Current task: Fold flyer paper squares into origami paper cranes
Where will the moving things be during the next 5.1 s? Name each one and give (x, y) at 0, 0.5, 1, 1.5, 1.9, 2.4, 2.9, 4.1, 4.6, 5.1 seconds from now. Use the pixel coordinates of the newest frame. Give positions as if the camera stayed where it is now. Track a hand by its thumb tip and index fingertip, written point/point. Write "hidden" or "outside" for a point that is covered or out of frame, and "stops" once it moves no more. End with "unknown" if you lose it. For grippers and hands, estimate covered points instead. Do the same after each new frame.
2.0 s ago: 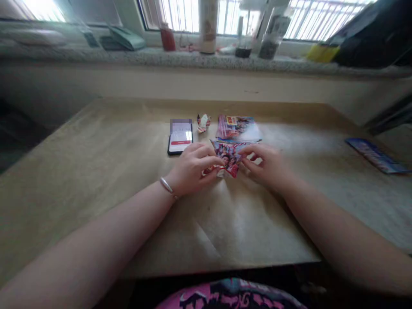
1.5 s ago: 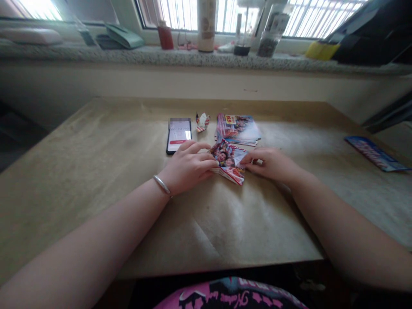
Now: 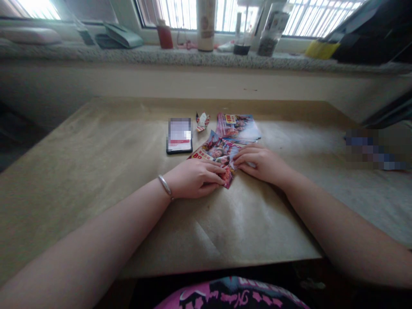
left hand: (218, 184)/(227, 186) (221, 182)/(228, 184) (223, 181)/(231, 179) (221, 182)/(229, 177) (222, 183)/(231, 174) (222, 184)/(229, 175) (221, 183)/(230, 174) (223, 180)/(232, 175) (222, 180)/(230, 175) (218, 179)/(224, 151)
right hand: (239, 166)/(234, 169) (234, 160)/(231, 158) (241, 155)/(237, 157) (239, 152)/(238, 155) (240, 159)/(233, 159) (234, 156)/(232, 157) (235, 151)/(234, 151) (232, 146)/(237, 148) (230, 152)/(235, 149) (232, 159)/(236, 149)

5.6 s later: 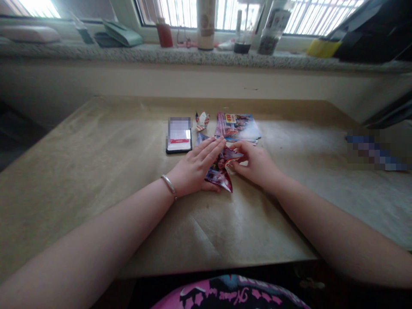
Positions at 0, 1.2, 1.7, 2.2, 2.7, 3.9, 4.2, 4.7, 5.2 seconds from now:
partly folded colorful flyer paper square: (221, 161) (216, 159) (213, 154) (216, 157) (216, 155) (222, 152) stops
left hand: (221, 195)/(227, 142) (216, 169)/(218, 133) (215, 162)/(214, 128) (221, 164)/(220, 148) (222, 160)/(214, 159) (220, 159)/(216, 162) (221, 162)/(217, 162) (218, 161)/(217, 163) (217, 160)/(215, 162)
right hand: (232, 164)/(228, 153) (229, 159)/(231, 154) (226, 164)/(227, 155) (227, 159)/(228, 159) stops

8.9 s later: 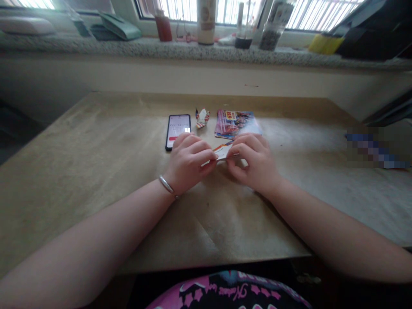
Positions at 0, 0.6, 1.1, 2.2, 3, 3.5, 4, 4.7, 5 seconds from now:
left hand: (217, 158)/(212, 162) (211, 152)/(215, 156) (212, 159)/(218, 164) (216, 170)/(218, 172) (219, 180)/(229, 176) (219, 180)/(229, 177) (224, 189)/(231, 172) (225, 188)/(232, 174) (224, 188)/(232, 176)
right hand: (231, 159)/(230, 159) (232, 157)/(231, 159) (233, 156)/(232, 144) (240, 166)/(237, 169) (237, 157)/(236, 160) (238, 154)/(235, 151) (238, 153)/(234, 154) (236, 150)/(232, 148) (238, 146)/(235, 145)

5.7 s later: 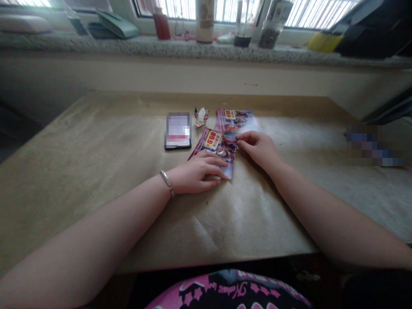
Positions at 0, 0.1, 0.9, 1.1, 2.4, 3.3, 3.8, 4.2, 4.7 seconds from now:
partly folded colorful flyer paper square: (217, 151) (217, 151) (218, 151) (218, 151) (221, 154) (221, 160) (219, 156) (218, 155) (218, 151)
left hand: (218, 181)/(227, 181) (218, 180)/(227, 181) (218, 179)/(231, 174) (219, 179)/(231, 174) (221, 177)/(226, 140) (221, 176)/(226, 135) (217, 164)/(221, 132) (219, 162)/(219, 132) (215, 164)/(220, 135)
right hand: (237, 142)/(236, 140) (237, 142)/(237, 140) (235, 139)/(243, 141) (236, 138)/(246, 143) (233, 156)/(239, 157) (231, 157)/(236, 157) (230, 154)/(228, 155) (224, 163)/(222, 153) (226, 156)/(224, 147)

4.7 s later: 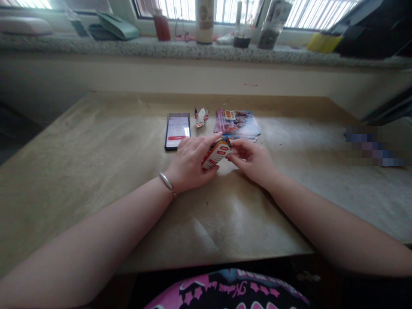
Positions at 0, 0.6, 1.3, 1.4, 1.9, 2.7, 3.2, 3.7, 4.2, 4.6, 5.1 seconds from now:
left hand: (216, 165)/(220, 136) (213, 157)/(220, 144) (219, 156)/(223, 154) (219, 157)/(224, 153) (221, 154)/(218, 155) (217, 152)/(216, 151) (217, 152)/(216, 151) (218, 151)/(215, 152) (219, 153)/(216, 155) (219, 157)/(216, 159) (220, 157)/(218, 159)
right hand: (226, 157)/(224, 148) (227, 155)/(227, 152) (224, 158)/(226, 158) (225, 157)/(228, 158) (225, 157)/(227, 157) (229, 154)/(229, 154) (233, 152)/(232, 154) (232, 153)/(232, 155) (231, 155)/(231, 157) (230, 157)/(230, 159) (227, 158)/(226, 161)

